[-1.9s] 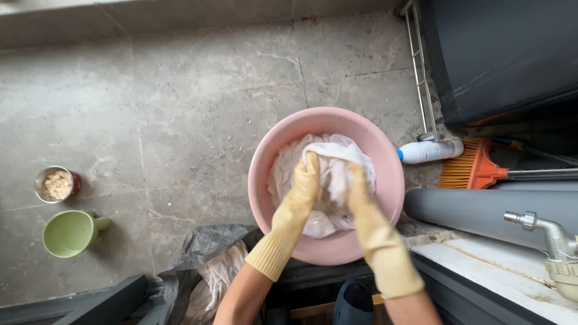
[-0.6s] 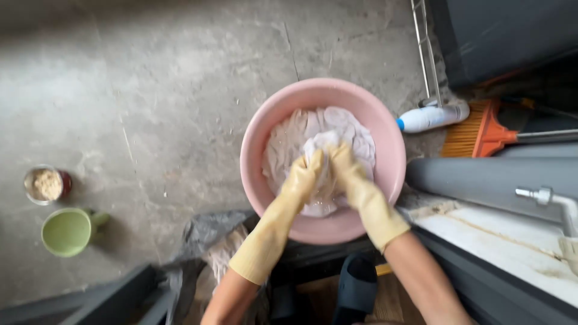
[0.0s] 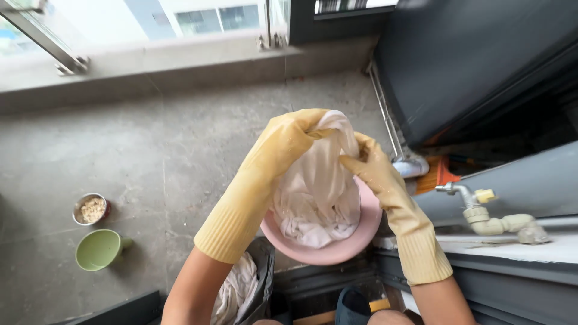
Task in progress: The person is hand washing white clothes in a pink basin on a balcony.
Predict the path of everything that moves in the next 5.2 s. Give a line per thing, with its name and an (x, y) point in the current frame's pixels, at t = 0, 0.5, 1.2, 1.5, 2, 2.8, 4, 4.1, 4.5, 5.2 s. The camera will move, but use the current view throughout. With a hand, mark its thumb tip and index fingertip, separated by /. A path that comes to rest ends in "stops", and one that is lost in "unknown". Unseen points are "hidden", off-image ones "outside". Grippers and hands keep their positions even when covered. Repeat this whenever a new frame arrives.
wet white shirt: (320, 176) (332, 181) (360, 133) (362, 136) (335, 163) (313, 175) (325, 183) (323, 188) (320, 191) (319, 179)
left hand: (322, 134)/(334, 116) (331, 149)/(330, 125) (284, 96)/(285, 84) (277, 44)/outside (350, 80)/(348, 59) (310, 111)/(310, 99) (302, 151)/(307, 151) (308, 161)/(309, 159) (302, 169)/(296, 162) (309, 170)/(313, 169)
right hand: (343, 157)/(348, 138) (349, 133)/(350, 124) (488, 46)/(501, 33) (505, 45)/(533, 47) (384, 166)/(387, 152) (346, 173)/(344, 159) (360, 154)/(354, 156) (354, 160)/(351, 161) (331, 176)/(337, 169) (332, 167)/(336, 168)

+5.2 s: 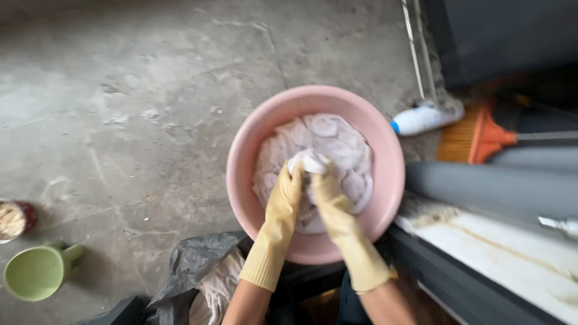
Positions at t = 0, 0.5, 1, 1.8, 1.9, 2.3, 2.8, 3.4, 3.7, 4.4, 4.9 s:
wet white shirt: (312, 164) (316, 149) (319, 143) (322, 195) (323, 203) (341, 209) (419, 174) hidden hidden (357, 279) (370, 322)
left hand: (298, 165)/(304, 155) (300, 159)/(304, 172) (305, 150)/(310, 164) (310, 183)/(306, 162) (307, 211)/(297, 179) (179, 206)/(195, 182) outside unknown
right hand: (328, 143)/(332, 140) (310, 154)/(314, 159) (312, 160)/(317, 162) (348, 139)/(350, 130) (354, 146)/(356, 135) (476, 174)/(457, 131) unknown

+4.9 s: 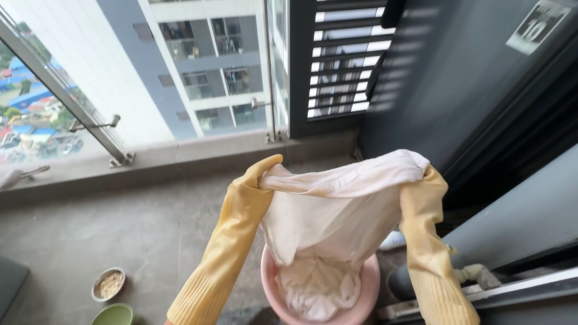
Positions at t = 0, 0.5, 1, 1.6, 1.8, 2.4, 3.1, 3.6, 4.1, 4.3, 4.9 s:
wet white shirt: (332, 217) (351, 159) (341, 239) (321, 273) (322, 268) (322, 267) (327, 262) (327, 270) (327, 260) (332, 263) (328, 255)
left hand: (275, 178)/(275, 155) (267, 78)/(268, 39) (278, 207)/(294, 187) (296, 235)/(303, 230) (298, 234)/(302, 226) (307, 307)/(302, 272) (314, 267)/(319, 263) (313, 245)/(314, 244) (340, 275)/(329, 260) (323, 267)/(321, 264) (313, 251)/(313, 248)
right hand: (403, 163)/(402, 166) (485, 74)/(478, 84) (418, 207)/(420, 205) (347, 236)/(355, 235) (341, 236)/(345, 228) (340, 308)/(348, 282) (353, 249)/(355, 247) (345, 290)/(346, 292) (351, 254)/(350, 258) (358, 246)/(356, 241) (356, 238)/(352, 225)

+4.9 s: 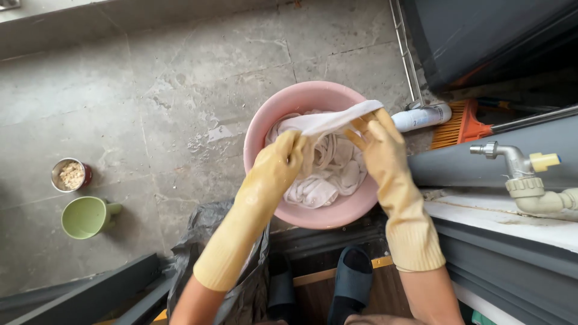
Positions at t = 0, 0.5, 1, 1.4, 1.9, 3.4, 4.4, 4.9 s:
wet white shirt: (323, 146) (319, 171) (324, 149) (329, 142) (318, 142) (314, 151) (315, 157) (304, 158)
left hand: (301, 144)/(302, 137) (334, 111)/(328, 115) (309, 157)/(299, 138) (247, 125)/(248, 112) (266, 92)/(275, 89) (266, 138)/(269, 141) (305, 160)/(294, 158) (293, 156)/(302, 157)
right hand: (368, 122)/(362, 100) (319, 159)/(319, 162) (367, 140)/(354, 114) (453, 84)/(432, 72) (424, 108)/(394, 122) (360, 142)/(366, 138) (328, 169)/(337, 158) (307, 172)/(312, 169)

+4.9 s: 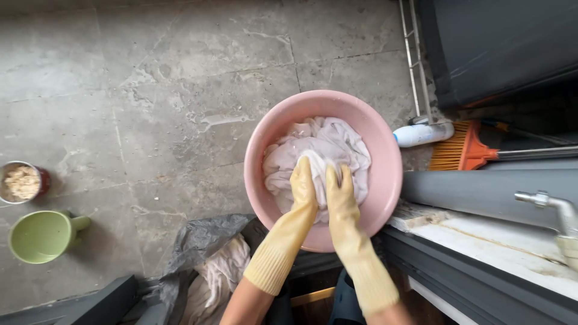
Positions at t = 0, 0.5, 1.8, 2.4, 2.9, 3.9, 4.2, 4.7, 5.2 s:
wet white shirt: (318, 162) (321, 151) (325, 153) (333, 157) (327, 163) (345, 162) (348, 166) (339, 170) (328, 159)
left hand: (305, 160)/(313, 160) (311, 160)/(319, 164) (307, 156)/(315, 164) (312, 148)/(320, 153) (315, 147)/(318, 147) (318, 110)/(316, 98) (306, 112)/(307, 91) (315, 152)/(305, 138) (302, 150)/(300, 150)
right hand: (325, 180)/(328, 176) (316, 180)/(320, 182) (331, 161)/(338, 162) (377, 132)/(378, 135) (345, 179)/(355, 157) (377, 166)/(381, 154) (402, 143)/(406, 136) (375, 148)/(379, 145) (352, 145)/(361, 146)

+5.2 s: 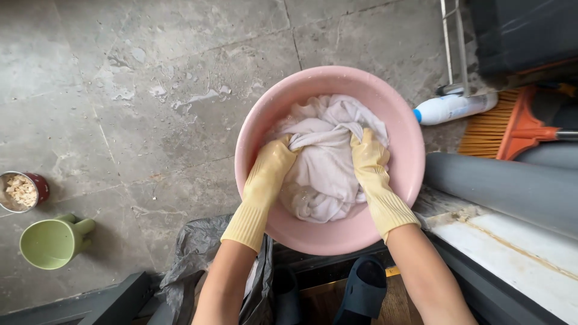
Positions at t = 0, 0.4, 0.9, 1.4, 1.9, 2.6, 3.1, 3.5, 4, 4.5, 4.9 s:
wet white shirt: (325, 155) (323, 153) (323, 158) (321, 148) (320, 150) (321, 144) (319, 158) (323, 159) (326, 149) (324, 148) (329, 134)
left hand: (294, 151)/(292, 149) (298, 146)/(291, 141) (292, 165)/(294, 156) (297, 138)/(285, 141) (304, 142)/(289, 141) (299, 161)/(295, 157) (302, 169)/(319, 172) (313, 166)/(329, 155) (313, 163)/(319, 167) (311, 153)/(319, 161) (312, 153)/(319, 164)
right hand: (353, 135)/(365, 135) (347, 127)/(358, 125) (350, 162)/(356, 149) (341, 143)/(353, 140) (340, 158)/(345, 140) (320, 164)/(326, 165) (342, 161)/(344, 168) (326, 156)/(330, 169) (322, 158)/(325, 171) (328, 155)/(326, 167) (329, 147)/(327, 160)

